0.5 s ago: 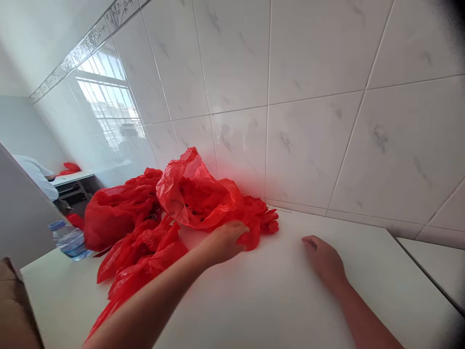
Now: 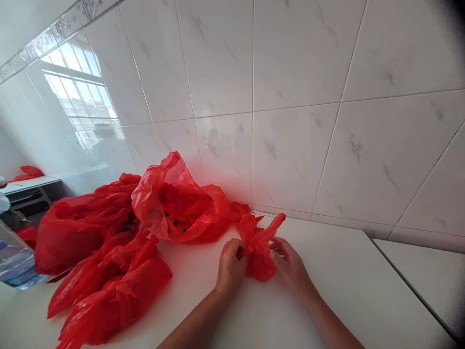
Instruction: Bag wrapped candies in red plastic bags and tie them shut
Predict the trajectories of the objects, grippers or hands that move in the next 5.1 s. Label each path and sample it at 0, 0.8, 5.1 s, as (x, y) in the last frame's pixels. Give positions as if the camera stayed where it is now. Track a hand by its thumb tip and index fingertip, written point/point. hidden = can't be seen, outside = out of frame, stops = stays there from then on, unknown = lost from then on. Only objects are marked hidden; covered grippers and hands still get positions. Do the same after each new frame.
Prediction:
red plastic bag with handles: (258, 250) (267, 259) (278, 276)
left hand: (244, 255)/(247, 256) (243, 248)/(244, 241) (257, 278)/(263, 268)
right hand: (270, 251)/(268, 245) (300, 247)/(303, 246) (312, 290)/(307, 294)

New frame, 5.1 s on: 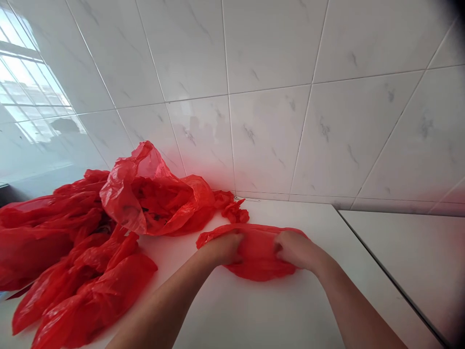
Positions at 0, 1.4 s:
red plastic bag with handles: (258, 252) (248, 256)
left hand: (239, 257)/(245, 248) (211, 229)/(209, 239)
right hand: (287, 259)/(282, 263) (270, 265)/(257, 268)

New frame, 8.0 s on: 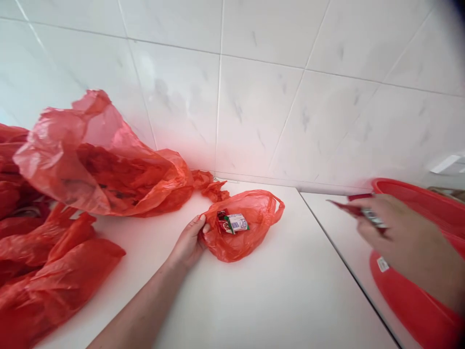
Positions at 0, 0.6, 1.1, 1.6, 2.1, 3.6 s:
red plastic bag with handles: (240, 228) (238, 228) (245, 217) (245, 231) (256, 240) (254, 226)
red wrapped candies: hidden (242, 220) (228, 212) (239, 223) hidden hidden
left hand: (207, 215)/(205, 230) (203, 213)/(202, 229) (198, 189)/(194, 182) (228, 188)/(236, 188) (245, 209)/(254, 205) (225, 227)/(229, 237)

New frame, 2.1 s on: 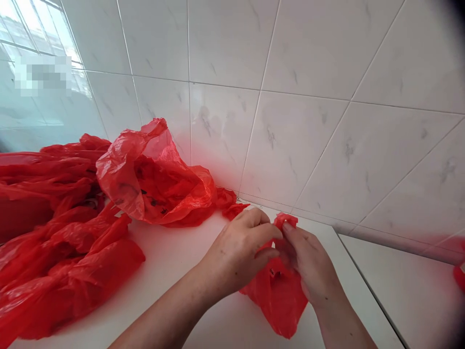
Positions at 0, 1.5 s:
red plastic bag with handles: (280, 291) (278, 268)
left hand: (270, 246)/(282, 243) (245, 262)/(248, 276)
right hand: (281, 223)/(282, 248) (290, 227)/(285, 221)

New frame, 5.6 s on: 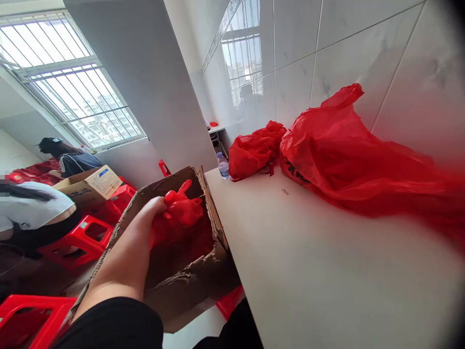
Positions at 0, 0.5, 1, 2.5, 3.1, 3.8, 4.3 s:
red plastic bag with handles: (182, 211) (189, 234) hidden hidden hidden hidden hidden
empty red plastic bag with handles: hidden hidden (405, 195) outside outside outside outside
left hand: (180, 203)/(176, 203) (196, 188)/(195, 182) (374, 205)/(382, 207) outside outside outside outside

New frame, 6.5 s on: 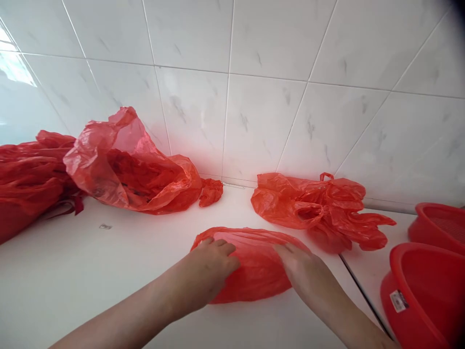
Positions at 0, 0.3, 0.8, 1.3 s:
empty red plastic bag with handles: (251, 264) (248, 262) (238, 247) (228, 233)
left hand: (221, 278)/(230, 277) (226, 272)/(238, 261) (247, 280)/(256, 278) (233, 265)/(246, 258)
right hand: (293, 263)/(278, 264) (270, 264)/(263, 260) (293, 297)/(278, 284) outside/(354, 331)

